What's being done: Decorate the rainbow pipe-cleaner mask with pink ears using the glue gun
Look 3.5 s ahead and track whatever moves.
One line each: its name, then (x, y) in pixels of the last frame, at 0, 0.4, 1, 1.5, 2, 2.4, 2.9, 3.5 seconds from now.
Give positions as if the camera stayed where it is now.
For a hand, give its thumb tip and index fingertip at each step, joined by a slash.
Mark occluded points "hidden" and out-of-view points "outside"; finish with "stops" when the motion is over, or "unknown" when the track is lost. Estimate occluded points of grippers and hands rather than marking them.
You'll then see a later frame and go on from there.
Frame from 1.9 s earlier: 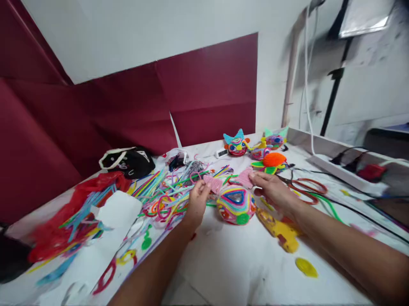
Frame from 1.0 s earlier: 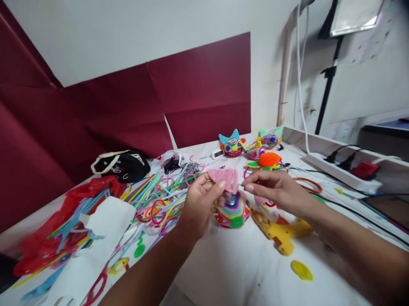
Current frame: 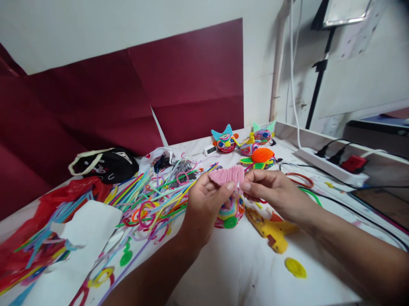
pink pipe-cleaner ear: (228, 176) (229, 177) (227, 181) (222, 187) (215, 184) stops
left hand: (236, 184)/(229, 180) (237, 185)/(231, 181) (239, 188)/(226, 176) (240, 190)/(234, 192) (228, 181)/(224, 183) (230, 185)/(226, 180) (227, 187)/(225, 181) (229, 187)/(222, 182)
right hand: (239, 190)/(245, 194) (239, 187)/(245, 192) (238, 195)/(245, 198) (232, 204)/(242, 207) (225, 205)/(235, 206) (234, 202)/(235, 202) (230, 198)/(236, 201) (242, 197)/(239, 193)

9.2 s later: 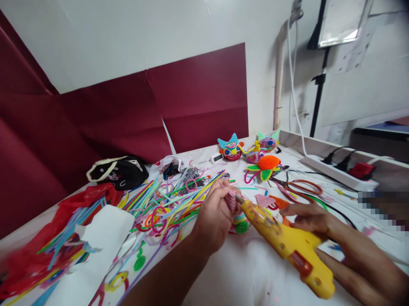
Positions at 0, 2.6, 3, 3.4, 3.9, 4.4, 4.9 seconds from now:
pink pipe-cleaner ear: (231, 201) (234, 201) (234, 200) (234, 199) (234, 199) (233, 198) (233, 192)
yellow glue gun: (291, 242) (298, 245) (297, 245) (298, 244) (299, 244) (303, 240) (310, 225)
left hand: (231, 190)/(227, 191) (239, 185)/(236, 192) (240, 186)/(234, 192) (241, 185)/(235, 193) stops
right hand: (310, 252)/(293, 230) (318, 255)/(304, 233) (316, 253)/(301, 233) unknown

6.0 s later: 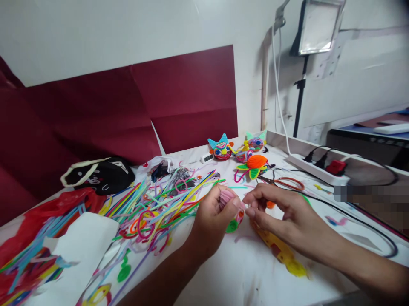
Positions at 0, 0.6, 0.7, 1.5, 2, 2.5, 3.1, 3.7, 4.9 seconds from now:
pink pipe-cleaner ear: (228, 197) (228, 201) (228, 200) (229, 201) (229, 194) (231, 193) (234, 196) (237, 196) (240, 199)
left hand: (238, 198)/(235, 201) (237, 202)/(235, 204) (237, 202)/(235, 204) (238, 203)/(236, 198) (241, 201)/(226, 189) (244, 199)/(237, 193) (247, 204)/(236, 197) (249, 205)/(238, 198) (249, 210)/(242, 202)
right hand: (247, 209)/(247, 213) (247, 208)/(249, 214) (247, 209)/(249, 216) (247, 211)/(246, 213) (241, 202)/(247, 204) (241, 202)/(248, 204) (244, 206)/(249, 209) (247, 209)/(253, 212) (245, 210)/(254, 216)

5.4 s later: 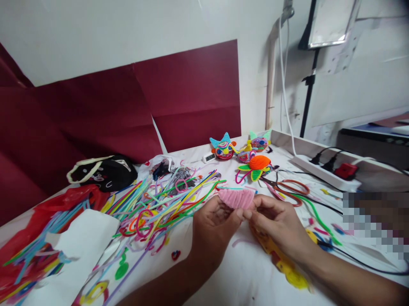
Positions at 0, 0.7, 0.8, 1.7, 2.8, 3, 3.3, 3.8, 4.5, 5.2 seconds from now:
left hand: (245, 210)/(241, 206) (244, 213)/(242, 207) (245, 212)/(242, 208) (244, 207)/(239, 206) (235, 211)/(230, 186) (237, 211)/(243, 212) (238, 209)/(243, 214) (241, 208)/(244, 208) stops
right hand: (242, 212)/(249, 219) (242, 214)/(252, 221) (243, 214)/(252, 221) (246, 210)/(252, 218) (245, 204)/(254, 215) (244, 204)/(253, 213) (246, 199)/(254, 212) (248, 197)/(258, 211) stops

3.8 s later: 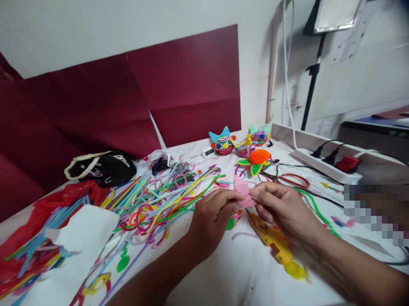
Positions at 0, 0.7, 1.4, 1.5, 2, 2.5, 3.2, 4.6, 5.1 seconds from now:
pink pipe-cleaner ear: (243, 193) (244, 192) (244, 192) (244, 192) (245, 193) (245, 191) (242, 189) (204, 190) (203, 192)
left hand: (240, 202)/(244, 202) (241, 201)/(242, 202) (241, 202)/(242, 202) (241, 202)/(242, 202) (236, 200)/(239, 196) (237, 200)/(237, 199) (240, 203)/(237, 212) (199, 197)/(201, 202) (201, 199)/(201, 203)
right hand: (247, 191)/(258, 205) (249, 190)/(258, 204) (249, 189)/(256, 202) (249, 188)/(256, 202) (249, 189)/(257, 203) (250, 188)/(257, 203) (248, 189)/(252, 201) (249, 187)/(248, 196) (249, 191)/(250, 194)

